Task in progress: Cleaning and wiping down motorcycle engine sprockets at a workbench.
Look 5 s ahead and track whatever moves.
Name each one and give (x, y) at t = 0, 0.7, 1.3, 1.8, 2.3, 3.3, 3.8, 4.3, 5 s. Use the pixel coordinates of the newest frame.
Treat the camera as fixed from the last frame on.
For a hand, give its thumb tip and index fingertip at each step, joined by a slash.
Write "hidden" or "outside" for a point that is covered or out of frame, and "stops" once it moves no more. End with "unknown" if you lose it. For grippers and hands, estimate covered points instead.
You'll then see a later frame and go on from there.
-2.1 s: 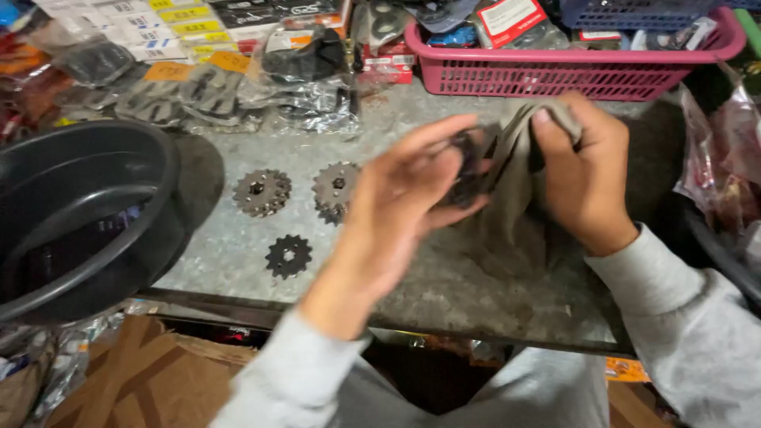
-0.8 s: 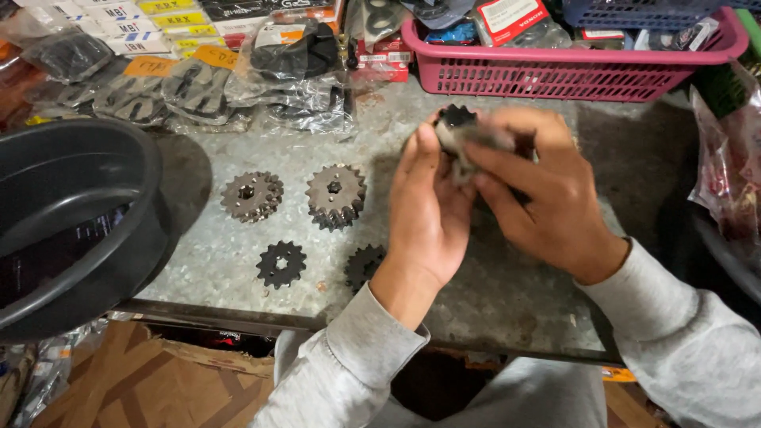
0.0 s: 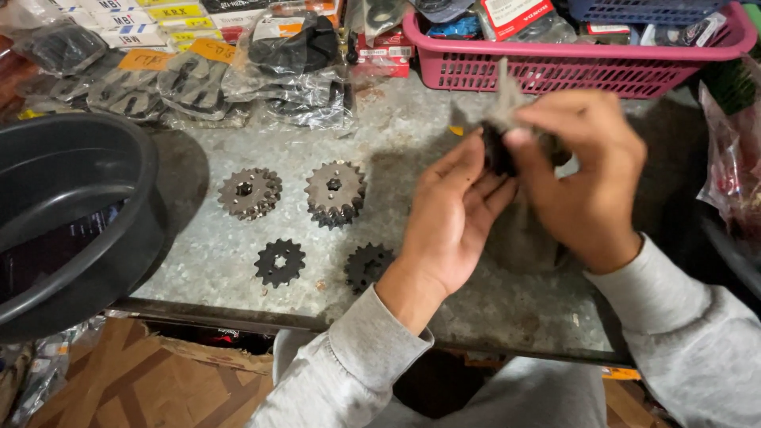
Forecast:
grey-brown cleaning rag: (523, 196) (506, 127) (527, 203) (523, 203) (522, 201) (520, 226) (527, 218) (518, 237) (509, 219)
black sprocket: (497, 149) (497, 159) (491, 149) (482, 149) (488, 151) (489, 156) (492, 168) (485, 151) (458, 162)
left hand: (472, 146)/(492, 130) (477, 154)/(492, 150) (477, 158)/(480, 125) (463, 148)/(464, 111) (463, 150)/(482, 120) (468, 147)/(494, 129) (472, 157)/(503, 141) (435, 139)/(484, 124) (426, 156)/(452, 118)
right hand: (514, 138)/(519, 116) (501, 163)/(496, 136) (533, 134)/(531, 108) (520, 147)/(517, 127) (525, 133)/(531, 111) (518, 175)/(514, 151) (535, 138)/(539, 125) (495, 196)/(495, 179) (513, 179)/(516, 158)

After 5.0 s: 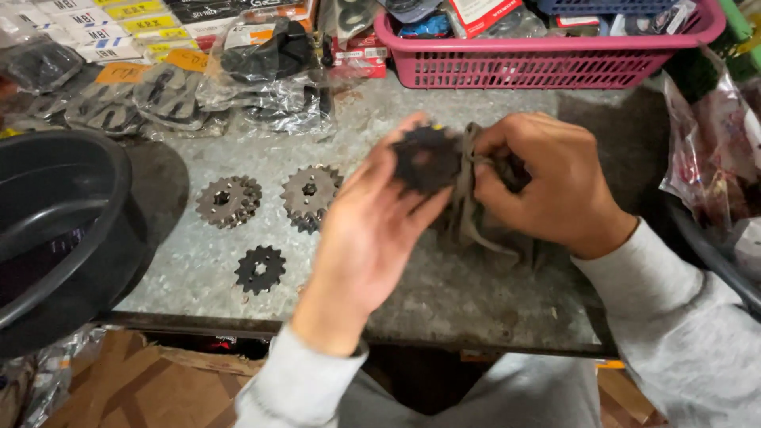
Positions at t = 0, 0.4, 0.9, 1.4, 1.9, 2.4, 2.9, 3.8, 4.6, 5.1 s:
grey-brown cleaning rag: (482, 214) (470, 208) stops
black sprocket: (426, 159) (326, 254) (360, 264) (364, 268) hidden hidden hidden hidden hidden hidden
left hand: (390, 154)/(420, 116) (335, 298)/(331, 222) (357, 300)/(373, 256) (353, 304)/(378, 256) (357, 300)/(382, 260) (352, 292)/(375, 267) (353, 295)/(379, 259) (350, 291)/(381, 258) (352, 290)/(380, 261) (353, 288)/(376, 269)

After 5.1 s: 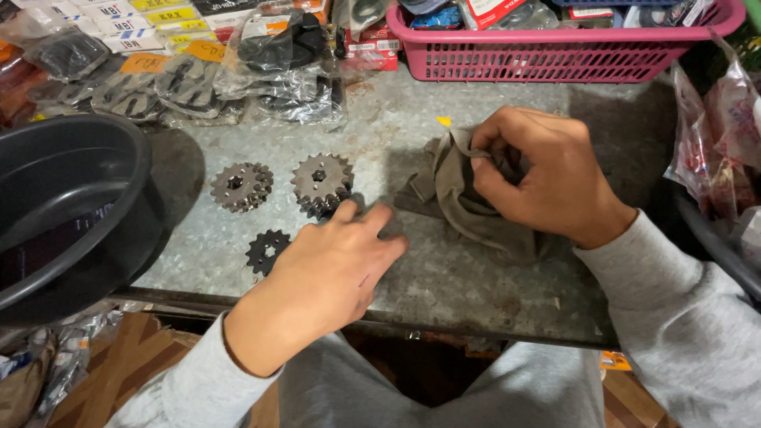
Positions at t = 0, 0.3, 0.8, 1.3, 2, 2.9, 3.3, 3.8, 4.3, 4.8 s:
grey-brown cleaning rag: (470, 200) (469, 200) (469, 200) (469, 200) (470, 200) (463, 200) (463, 199) (465, 197) (505, 151) (449, 100)
silver sprocket: (237, 184) (237, 184) (237, 184) (237, 184) (237, 184) (237, 184) (237, 184) (244, 177) (450, 106) hidden
left hand: (359, 276)/(382, 258) (364, 270)/(371, 272) (372, 267)/(373, 270) (374, 268)/(374, 274) (378, 266)/(379, 269) (267, 269)/(255, 227) (254, 204)/(225, 156) (247, 202)/(251, 152) (423, 105)/(435, 57) (399, 116)/(445, 93)
right hand: (483, 164)/(483, 148) (482, 164)/(482, 149) (482, 167)/(481, 150) (483, 166)/(482, 150) (481, 165)/(481, 151) (477, 166)/(479, 154) (477, 166)/(476, 150) (477, 166)/(476, 149) (541, 91)/(554, 71) (464, 164)/(441, 122)

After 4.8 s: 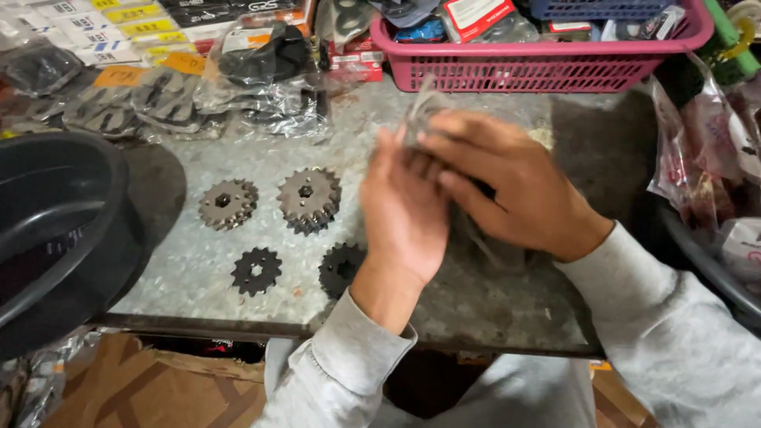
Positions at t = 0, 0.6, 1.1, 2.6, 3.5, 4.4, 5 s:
grey-brown cleaning rag: (430, 119) (429, 118) (444, 128) (497, 159) (395, 140) (409, 134) (390, 147)
silver sprocket: hidden hidden (432, 132) (440, 158) (396, 186) (394, 179) (409, 188)
left hand: (381, 134)/(426, 110) (369, 137)/(425, 116) (440, 152)/(445, 117) (409, 146)/(427, 125) (329, 146)/(388, 118) (325, 140)/(406, 80) (351, 134)/(438, 88)
right hand: (447, 182)/(423, 141) (451, 183)/(423, 154) (461, 152)/(442, 96) (524, 99)/(526, 91) (413, 217)/(391, 153) (427, 209)/(404, 157) (428, 222)/(398, 151)

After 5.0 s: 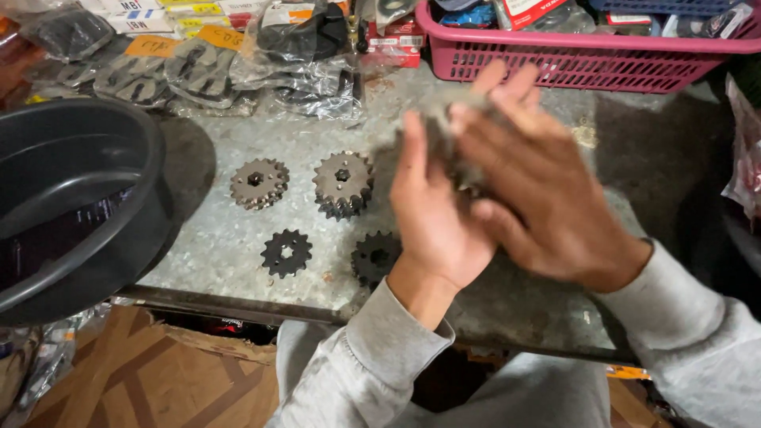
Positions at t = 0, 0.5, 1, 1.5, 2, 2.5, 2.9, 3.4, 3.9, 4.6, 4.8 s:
grey-brown cleaning rag: (449, 128) (481, 130) (573, 172) (534, 178) (519, 179) (520, 187) (517, 189) stops
black sprocket: (377, 257) (377, 257) (377, 257) (377, 257) (377, 257) (377, 257) (377, 257) (389, 254) (393, 254) (397, 260) (397, 261)
silver sprocket: (461, 174) (490, 168) (545, 134) (455, 142) (365, 150) (352, 168) (353, 169) (348, 173) stops
left hand: (408, 112)/(498, 71) (443, 116)/(513, 82) (520, 143)/(521, 143) (498, 123)/(516, 103) (377, 192)/(382, 119) (348, 203)/(363, 144) (348, 202)/(365, 144) (383, 285)/(396, 236) (388, 282)/(392, 236) (384, 282)/(404, 239) (381, 280)/(404, 240)
right hand: (483, 210)/(457, 134) (487, 183)/(479, 143) (582, 105)/(596, 103) (508, 164)/(509, 107) (572, 111)/(555, 106) (555, 118)/(542, 125) (553, 120)/(540, 129) (552, 123)/(540, 132) stops

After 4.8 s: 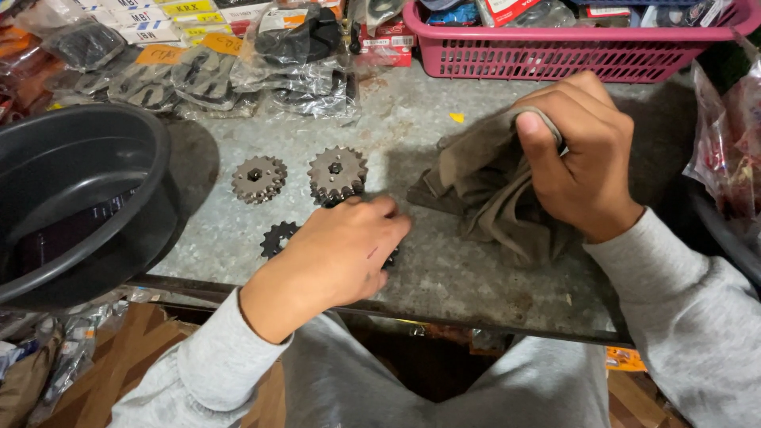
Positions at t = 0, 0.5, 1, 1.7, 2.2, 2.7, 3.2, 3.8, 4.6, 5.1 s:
left hand: (372, 272)/(393, 232) (372, 262)/(390, 238) (361, 275)/(389, 226) (373, 259)/(392, 236) (370, 263)/(394, 231) (376, 262)/(389, 237) (374, 262)/(392, 234) (378, 270)/(393, 244) (384, 259)/(389, 242) (384, 262)/(389, 242)

